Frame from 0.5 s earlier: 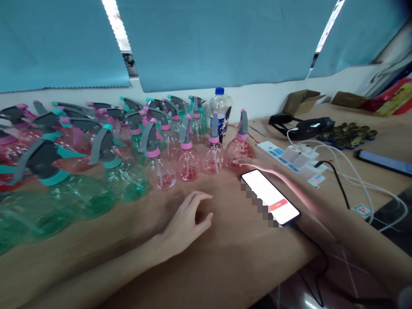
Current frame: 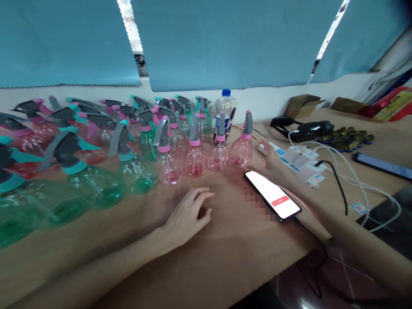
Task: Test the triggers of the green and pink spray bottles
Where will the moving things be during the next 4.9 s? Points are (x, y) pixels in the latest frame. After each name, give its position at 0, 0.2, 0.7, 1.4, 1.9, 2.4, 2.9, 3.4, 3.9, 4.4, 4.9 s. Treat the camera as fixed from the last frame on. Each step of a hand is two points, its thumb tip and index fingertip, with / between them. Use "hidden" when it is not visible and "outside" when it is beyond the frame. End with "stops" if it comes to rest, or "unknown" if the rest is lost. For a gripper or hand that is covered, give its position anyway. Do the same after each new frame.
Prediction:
green spray bottle with grey trigger head: hidden hidden outside outside outside outside hidden (41, 291) (140, 238) (146, 238) (138, 240)
left hand: (207, 209)/(213, 198) (194, 213)/(200, 199) (119, 270)/(126, 237) outside outside unknown

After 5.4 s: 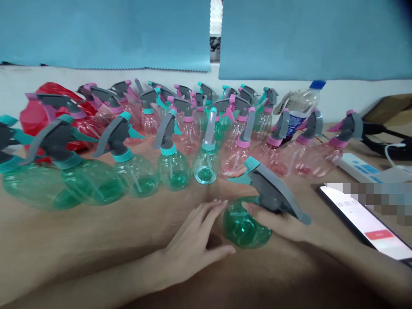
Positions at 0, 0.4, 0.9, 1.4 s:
left hand: (234, 253)/(228, 206) (226, 240)/(223, 207) stops
right hand: (246, 206)/(234, 186) (247, 198)/(237, 178) (249, 196)/(241, 187) (252, 197)/(246, 183)

